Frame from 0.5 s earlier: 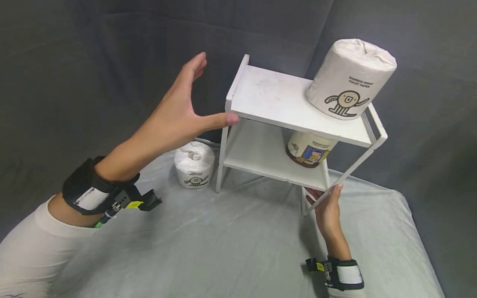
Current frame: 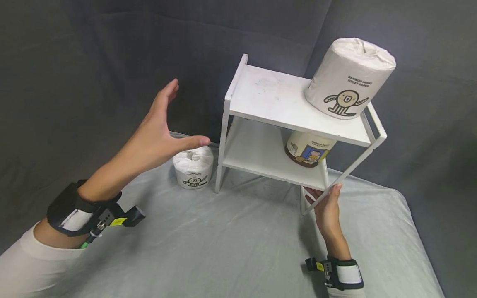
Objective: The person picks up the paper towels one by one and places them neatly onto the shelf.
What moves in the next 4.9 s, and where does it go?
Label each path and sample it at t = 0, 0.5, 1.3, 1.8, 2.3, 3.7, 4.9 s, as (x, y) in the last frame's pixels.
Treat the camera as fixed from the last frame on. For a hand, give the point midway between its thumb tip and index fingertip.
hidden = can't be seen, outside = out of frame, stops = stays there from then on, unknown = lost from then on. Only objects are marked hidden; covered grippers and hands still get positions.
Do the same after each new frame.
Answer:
left hand: (195, 111) (185, 134) (180, 164) (175, 173) (178, 172) (196, 161) (196, 161)

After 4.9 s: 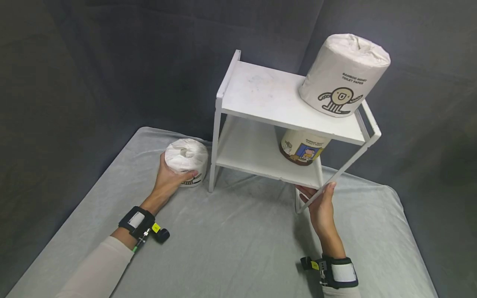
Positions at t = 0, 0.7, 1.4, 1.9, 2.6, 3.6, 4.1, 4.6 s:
white wrapped toilet paper roll: (186, 162) (178, 162) (169, 159) (160, 152) (140, 114) (142, 56) (195, 39) (240, 35)
left hand: (189, 160) (181, 158) (173, 155) (167, 148) (149, 112) (155, 57) (203, 35) (246, 30)

